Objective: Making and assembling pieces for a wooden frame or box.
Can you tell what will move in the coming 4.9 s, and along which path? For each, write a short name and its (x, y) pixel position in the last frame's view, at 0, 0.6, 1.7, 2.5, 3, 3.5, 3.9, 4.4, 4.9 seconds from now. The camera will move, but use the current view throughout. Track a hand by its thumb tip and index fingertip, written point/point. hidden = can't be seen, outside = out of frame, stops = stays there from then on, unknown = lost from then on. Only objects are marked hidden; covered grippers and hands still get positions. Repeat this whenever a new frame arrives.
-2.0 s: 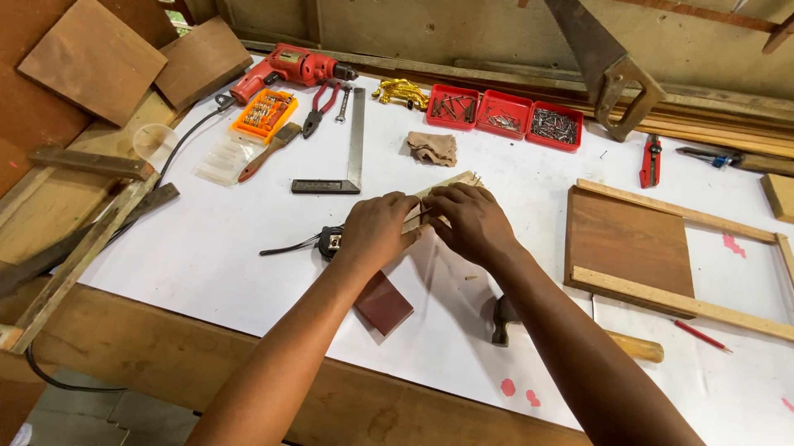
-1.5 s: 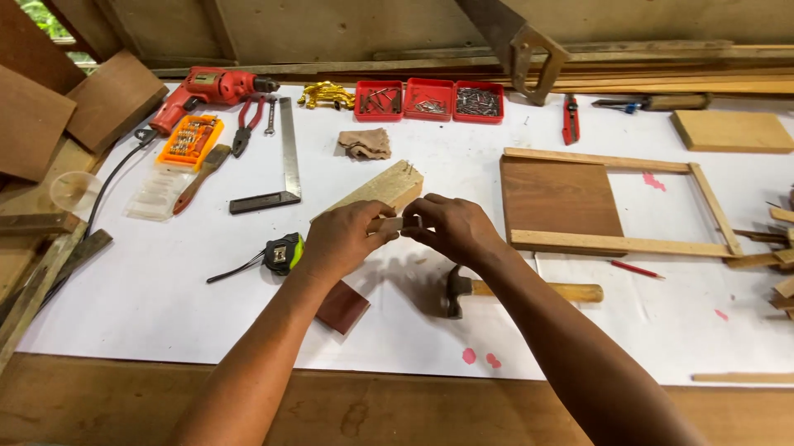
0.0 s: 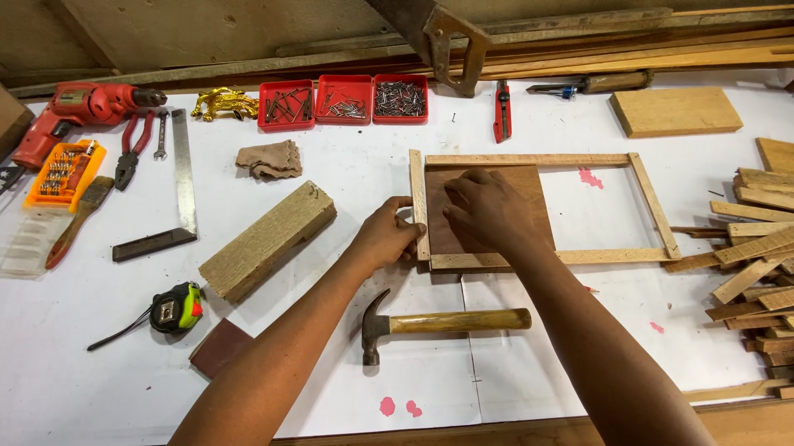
short light wooden strip: (419, 206) (429, 211) (437, 215) (437, 217) (439, 214) (434, 221) stops
left hand: (423, 228)/(412, 204) (431, 219)/(413, 193) (427, 179)/(425, 157) (429, 180)/(430, 161) (425, 182)/(422, 165) (425, 181)/(426, 162) (429, 177)/(429, 161) stops
right hand: (445, 210)/(451, 188) (447, 205)/(453, 183) (446, 168)/(447, 158) stops

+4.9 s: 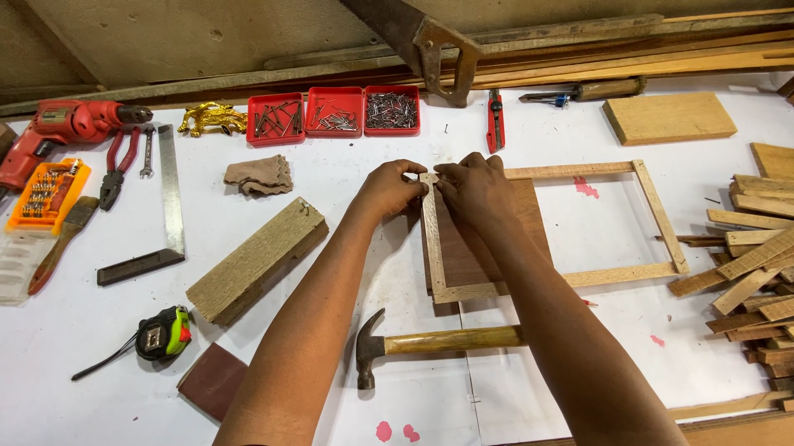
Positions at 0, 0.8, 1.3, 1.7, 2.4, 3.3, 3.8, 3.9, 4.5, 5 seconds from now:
black and green tape measure: (164, 334) (146, 338) (135, 340) (119, 277) (450, 209) (545, 162) (544, 164) (542, 162) (325, 189) (129, 332)
left hand: (426, 187)/(426, 172) (172, 299)/(165, 271) (119, 355)/(117, 321) (84, 279)/(106, 257) (427, 206)/(430, 204) (427, 170)/(419, 176) (428, 169)/(418, 176) (424, 165)/(416, 172) (287, 212)/(296, 182) (80, 353)/(85, 333)
right hand: (437, 183)/(440, 169) (200, 299)/(179, 270) (123, 388)/(115, 336) (89, 353)/(103, 259) (437, 230)/(443, 201) (545, 173)/(539, 154) (545, 175)/(539, 156) (542, 171)/(539, 153) (295, 217)/(312, 184) (71, 400)/(87, 343)

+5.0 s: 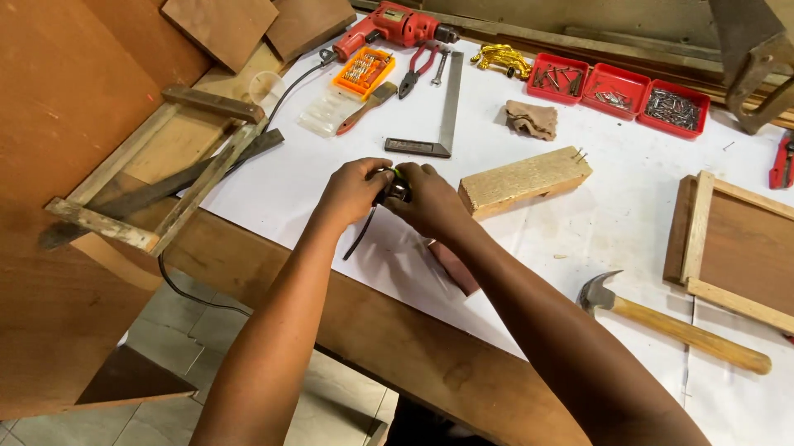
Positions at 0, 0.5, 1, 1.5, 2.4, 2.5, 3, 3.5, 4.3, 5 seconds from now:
thick wooden block with nails: (525, 181) (525, 181) (509, 162) (354, 151) (297, 181) stops
left hand: (389, 175)/(389, 165) (448, 167)/(448, 148) (501, 189)/(489, 150) (332, 189)/(308, 154) (523, 181)/(525, 146) (596, 190)/(597, 155) (721, 181)/(707, 163) (709, 138)/(705, 122) (690, 102)/(687, 97) (704, 90)/(700, 89)
right hand: (382, 201)/(397, 170) (452, 189)/(450, 157) (507, 191)/(519, 157) (342, 189)/(340, 149) (528, 188)/(523, 155) (595, 201)/(595, 166) (774, 226)/(782, 208) (740, 149)/(745, 136) (706, 108)/(716, 106) (719, 98)/(724, 88)

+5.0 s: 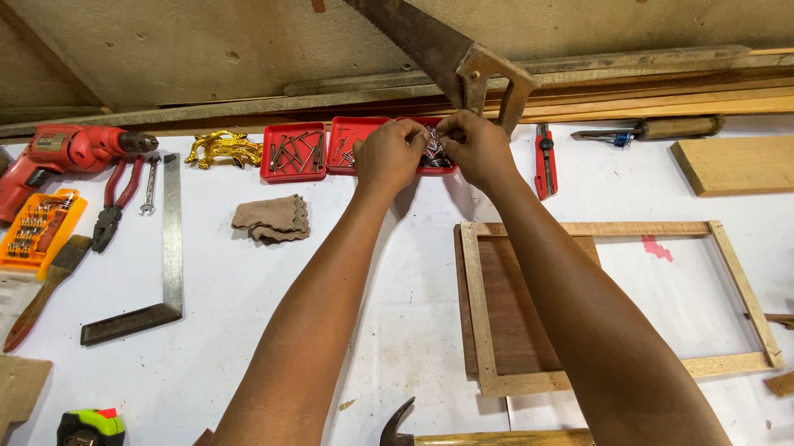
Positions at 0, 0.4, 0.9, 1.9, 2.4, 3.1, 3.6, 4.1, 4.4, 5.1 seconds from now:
short light wooden strip: (478, 301) (478, 301) (478, 301) (478, 301) (478, 301) (468, 310) (470, 309) (467, 309) (468, 307) (479, 322)
small metal nail: hidden hidden hidden (428, 139) (452, 168) (484, 244) (464, 239) (460, 240) (459, 238) (470, 238)
left hand: (425, 136)/(422, 133) (414, 145)/(411, 134) (420, 149)/(413, 143) (424, 143)/(420, 136) (453, 182)/(447, 177) (464, 259)/(454, 237) (464, 260)/(458, 241) (466, 259)/(457, 239) (464, 256)/(455, 237) (466, 282)/(452, 247)
right hand: (441, 141)/(441, 128) (443, 146)/(438, 142) (434, 146)/(440, 143) (433, 140)/(436, 138) (457, 169)/(456, 167) (491, 253)/(496, 249) (469, 244)/(474, 236) (464, 250)/(470, 243) (462, 250)/(467, 243) (482, 286)/(481, 260)

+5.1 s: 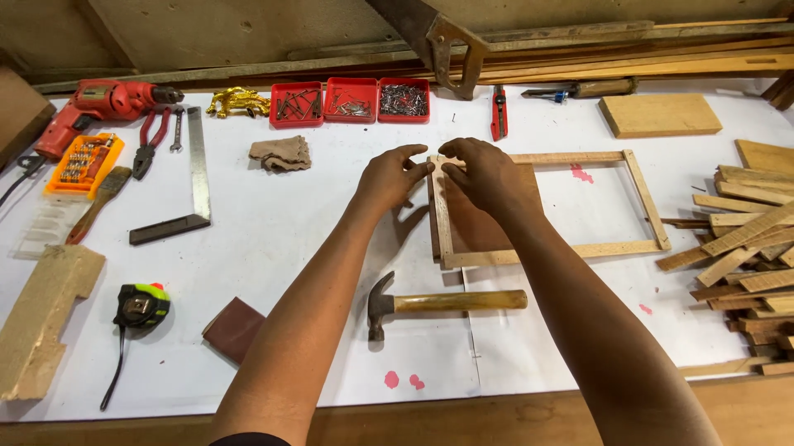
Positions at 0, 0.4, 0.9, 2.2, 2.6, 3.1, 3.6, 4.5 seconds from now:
claw hammer with wooden handle: (443, 302) (443, 302) (454, 303) (489, 175) (498, 158) (484, 162) (483, 163) (471, 161)
left hand: (434, 167)/(425, 149) (432, 243)/(426, 214) (408, 330)/(403, 295) (449, 182)/(447, 148) (446, 160)/(433, 134) (446, 166)/(435, 150) (445, 169)/(435, 149) (437, 162)/(427, 157)
right hand: (445, 168)/(445, 151) (429, 240)/(427, 219) (417, 330)/(416, 303) (477, 188)/(491, 178) (474, 133)/(481, 137) (458, 138)/(462, 141) (455, 145)/(462, 145) (445, 143)/(451, 145)

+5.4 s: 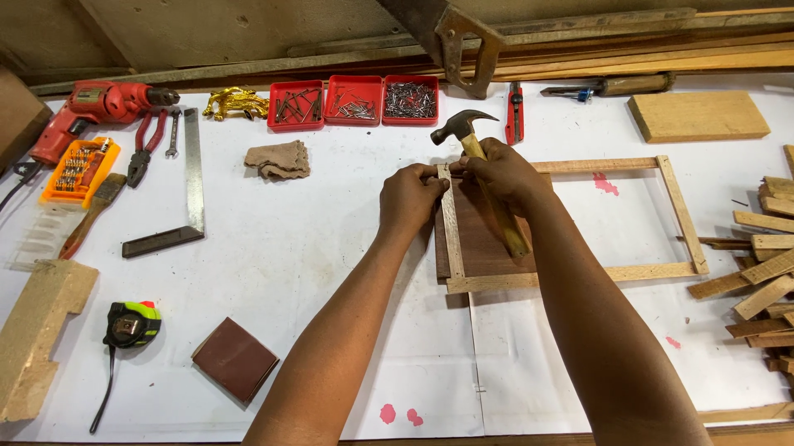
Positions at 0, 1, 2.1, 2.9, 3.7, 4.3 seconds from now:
short light wooden strip: (450, 223) (449, 224) (450, 218) (450, 219) (462, 208) (462, 208)
claw hammer with wooden handle: (486, 177) (485, 178) (498, 151) (494, 157) (418, 184) (261, 306)
left hand: (447, 182)/(438, 175) (447, 184)/(442, 162) (448, 180)/(445, 162) (448, 181)/(444, 162) (378, 173)/(397, 146) (239, 306)/(241, 277)
right hand: (462, 157)/(464, 159) (461, 160)/(468, 163) (479, 154)/(489, 150) (478, 165)/(491, 165) (417, 193)/(422, 176) (249, 326)/(270, 310)

